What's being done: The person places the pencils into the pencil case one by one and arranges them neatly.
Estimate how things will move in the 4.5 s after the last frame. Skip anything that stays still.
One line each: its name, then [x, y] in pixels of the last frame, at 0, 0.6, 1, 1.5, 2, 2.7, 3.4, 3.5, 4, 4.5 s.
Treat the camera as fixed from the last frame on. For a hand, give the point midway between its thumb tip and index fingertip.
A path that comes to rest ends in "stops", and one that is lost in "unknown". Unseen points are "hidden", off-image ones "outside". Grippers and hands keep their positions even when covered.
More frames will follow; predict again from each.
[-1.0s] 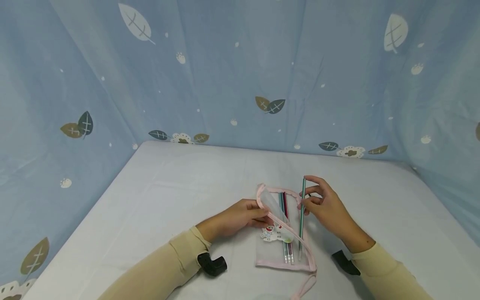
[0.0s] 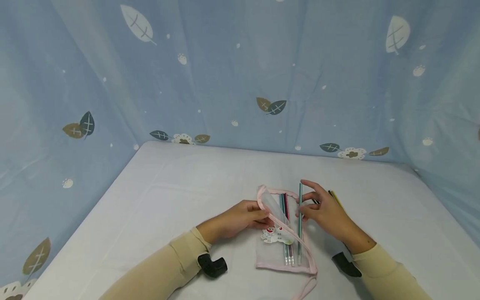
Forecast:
teal striped pencil: [300, 222] [299, 226] [297, 227] [296, 228] stops
right hand: [299, 195] [297, 203] [292, 212] [290, 216] [288, 218] [287, 219] [296, 208] [298, 205] [304, 203] [308, 203]

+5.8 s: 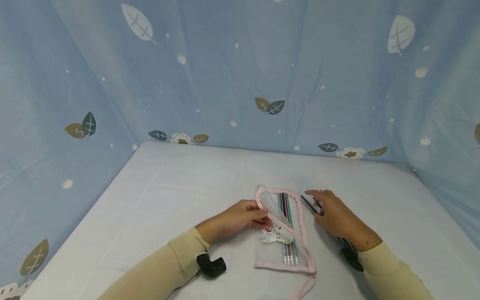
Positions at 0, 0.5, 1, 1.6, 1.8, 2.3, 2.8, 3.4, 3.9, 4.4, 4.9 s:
black striped pencil: [323, 219] [322, 217] [322, 214] [320, 208] [319, 206] [316, 204] [314, 203] [316, 201] [310, 202] [305, 207] [302, 212]
right hand: [311, 205] [310, 202] [310, 197] [313, 186] [314, 183] [314, 181] [315, 179] [319, 177] [313, 180] [306, 185] [302, 189]

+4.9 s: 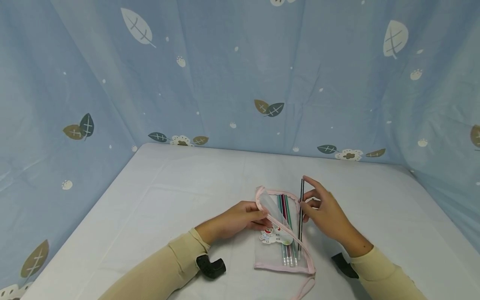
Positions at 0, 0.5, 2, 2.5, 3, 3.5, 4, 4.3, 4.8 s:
black striped pencil: [301, 217] [299, 221] [297, 227] stops
right hand: [301, 191] [299, 194] [290, 210] [289, 216] [287, 219] [287, 219] [298, 206] [305, 203] [310, 204]

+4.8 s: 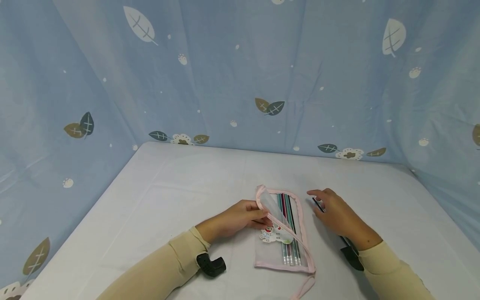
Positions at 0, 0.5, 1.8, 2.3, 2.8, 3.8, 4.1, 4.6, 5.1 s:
dark blue striped pencil: [319, 206] [321, 206] [326, 216] [326, 212] [327, 205] [320, 199] [317, 198] stops
right hand: [311, 203] [313, 205] [311, 205] [310, 198] [311, 188] [317, 175] [318, 174] [321, 173] [322, 173]

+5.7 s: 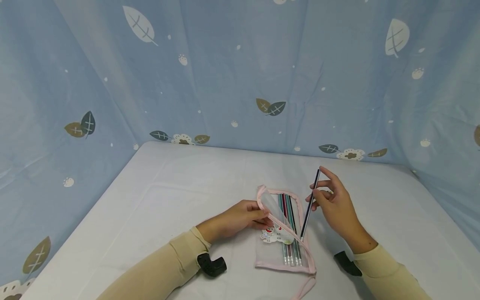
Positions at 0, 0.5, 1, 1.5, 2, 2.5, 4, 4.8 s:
dark blue striped pencil: [310, 206] [307, 211] [304, 219] [302, 226] [301, 227] [300, 228] [297, 230] [297, 231]
right hand: [317, 178] [310, 184] [304, 191] [296, 205] [295, 210] [294, 216] [291, 220] [310, 205]

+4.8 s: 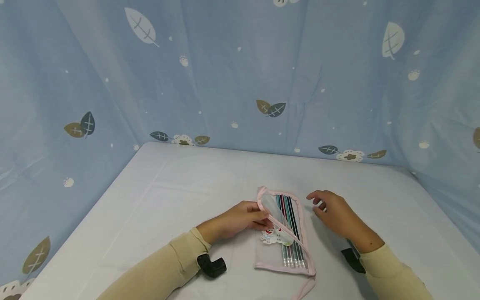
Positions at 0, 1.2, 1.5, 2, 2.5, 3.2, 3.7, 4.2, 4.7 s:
teal striped pencil: [327, 206] [327, 206] [324, 204] [336, 226] [335, 223] [329, 219] [330, 213] [324, 208] [318, 203]
right hand: [310, 206] [322, 204] [324, 203] [321, 208] [321, 206] [313, 201] [318, 190] [323, 180] [325, 175]

